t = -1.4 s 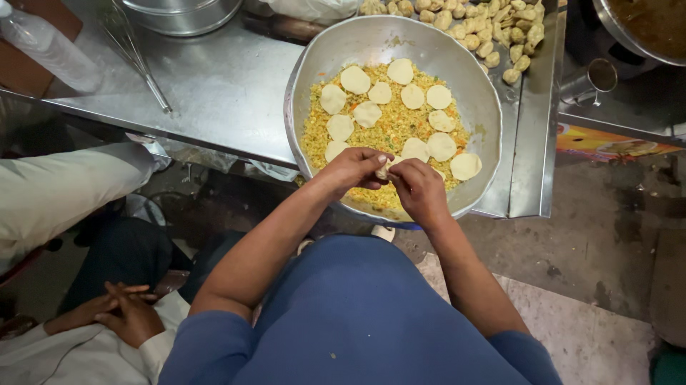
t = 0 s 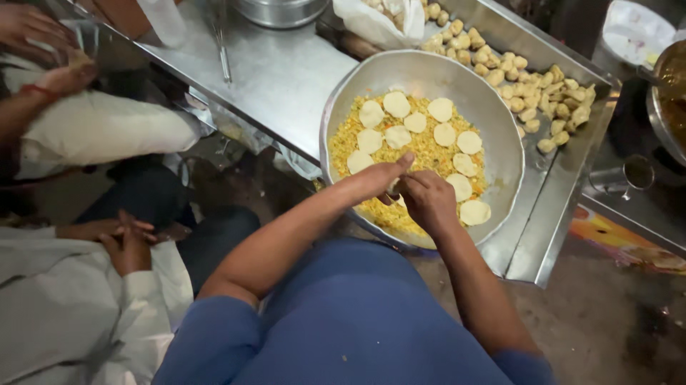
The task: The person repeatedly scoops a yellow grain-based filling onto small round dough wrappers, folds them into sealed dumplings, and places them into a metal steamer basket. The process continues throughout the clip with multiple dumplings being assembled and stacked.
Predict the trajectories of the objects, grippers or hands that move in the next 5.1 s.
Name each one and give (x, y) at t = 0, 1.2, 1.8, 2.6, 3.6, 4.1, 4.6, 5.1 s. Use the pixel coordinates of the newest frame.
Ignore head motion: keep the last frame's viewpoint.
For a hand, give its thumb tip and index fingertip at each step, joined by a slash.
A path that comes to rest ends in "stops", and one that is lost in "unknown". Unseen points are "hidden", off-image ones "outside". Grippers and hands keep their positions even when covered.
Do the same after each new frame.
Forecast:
small folded dumpling: (394, 189) (405, 145) outside hidden hidden hidden hidden hidden
round dough wrapper (dumpling): (464, 164) (464, 164) (464, 164) (464, 164) (464, 164) (471, 162) (443, 169) (412, 176)
left hand: (409, 154)/(409, 179) (389, 178)/(385, 176) (377, 222)/(375, 218) (389, 193)/(381, 190) (403, 187)/(397, 180) (400, 185)/(393, 179) (396, 183)/(390, 177) (407, 173)/(407, 176)
right hand: (402, 188)/(401, 182) (396, 155)/(397, 137) outside (443, 137)/(445, 132) (480, 169)/(482, 165) (482, 169)/(481, 166) (484, 164)/(487, 160) (429, 173)/(427, 173)

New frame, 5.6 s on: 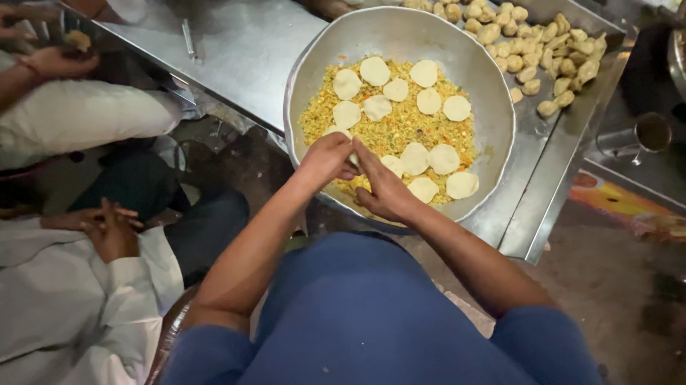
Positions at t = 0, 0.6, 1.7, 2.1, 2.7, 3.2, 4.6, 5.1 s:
round dough wrapper (dumpling): (354, 158) (348, 144) (373, 161) (375, 154) (352, 159) (343, 133) (339, 138) (341, 140)
left hand: (352, 144)/(355, 150) (338, 142)/(344, 140) (366, 163)/(367, 149) (351, 152)/(355, 144) (354, 154)/(369, 149) (341, 124)/(353, 116) (334, 127)/(347, 120) (338, 129)/(352, 123)
right hand: (360, 189)/(359, 139) (359, 203)/(362, 151) (384, 159)/(381, 154) (384, 151)/(383, 149) (358, 181)/(360, 171) (369, 195)/(363, 177) (346, 198)/(345, 195) (347, 202)/(350, 200)

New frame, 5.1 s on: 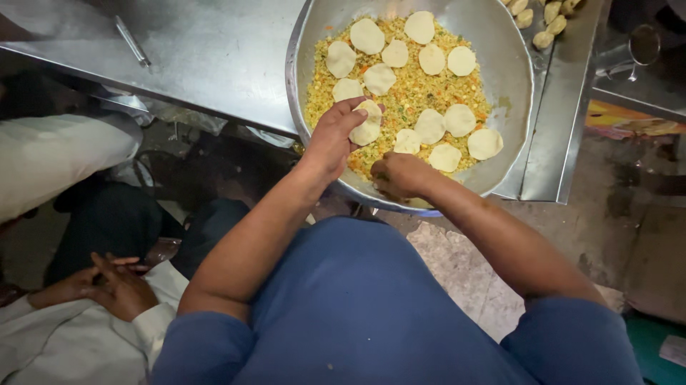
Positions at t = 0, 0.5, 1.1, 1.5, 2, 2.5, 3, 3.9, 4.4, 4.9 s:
round dough wrapper (dumpling): (366, 122) (362, 119) (367, 116) (372, 133) (384, 139) (379, 135) (372, 131) (387, 140) (390, 145) (390, 146)
left hand: (363, 111)/(372, 100) (352, 102)/(368, 97) (351, 92)/(371, 91) (364, 110)/(378, 105) (377, 118)/(386, 109) (372, 113)/(382, 108) (378, 124)/(380, 109) (388, 131)/(396, 120) (395, 138)/(397, 131) (393, 139)/(398, 131)
right hand: (378, 183)/(379, 179) (387, 191)/(381, 185) (398, 146)/(396, 135) (386, 136)/(386, 119) (393, 135)/(393, 127) (402, 137)/(398, 126) (392, 169)/(391, 157) (399, 152)/(404, 140) (407, 151)/(410, 145) (405, 154)/(407, 144)

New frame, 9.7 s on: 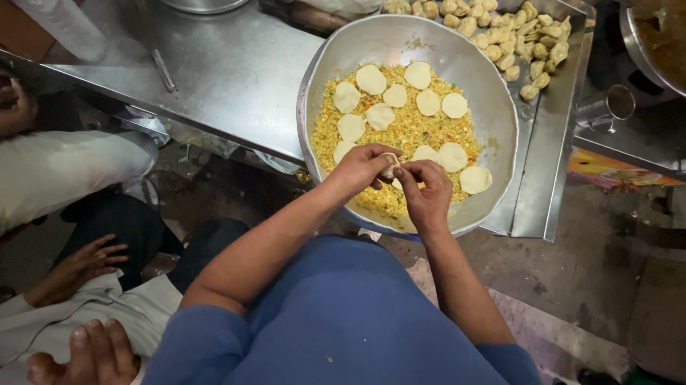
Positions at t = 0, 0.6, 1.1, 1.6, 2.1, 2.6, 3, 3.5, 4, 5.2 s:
round dough wrapper (dumpling): (390, 166) (391, 172) (393, 172) (391, 169) (389, 170) (391, 171) (391, 166) (387, 166) (381, 164) (373, 155)
left hand: (391, 157)/(400, 157) (390, 163)/(399, 158) (390, 164)/(398, 162) (392, 162)/(401, 159) (384, 155)/(399, 155) (392, 164)/(398, 168) (388, 157)/(398, 155) (390, 154)/(401, 157) (387, 150)/(393, 152) (368, 122)/(384, 144)
right hand: (399, 171)/(402, 169) (397, 173)/(401, 171) (394, 174)/(400, 166) (394, 172)/(397, 170) (399, 169)/(402, 165) (393, 173)/(398, 166) (399, 166)/(403, 165) (391, 169)/(396, 162) (390, 169)/(390, 165) (365, 179)/(372, 138)

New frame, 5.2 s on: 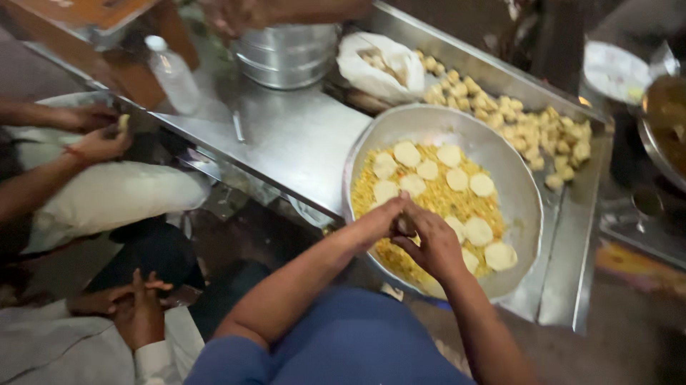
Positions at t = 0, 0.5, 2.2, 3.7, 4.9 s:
round dough wrapper (dumpling): (404, 222) (392, 166) hidden hidden hidden
round dough wrapper: (457, 180) (457, 180) hidden (472, 180) (415, 228)
left hand: (403, 193)/(413, 214) (401, 240)/(400, 228) (417, 230)/(416, 225) (397, 207)/(402, 200) (403, 202)/(412, 216)
right hand: (395, 242)/(406, 206) (391, 167)/(386, 161) (357, 105)/(357, 101) (478, 179)/(483, 176) (411, 267)/(415, 225)

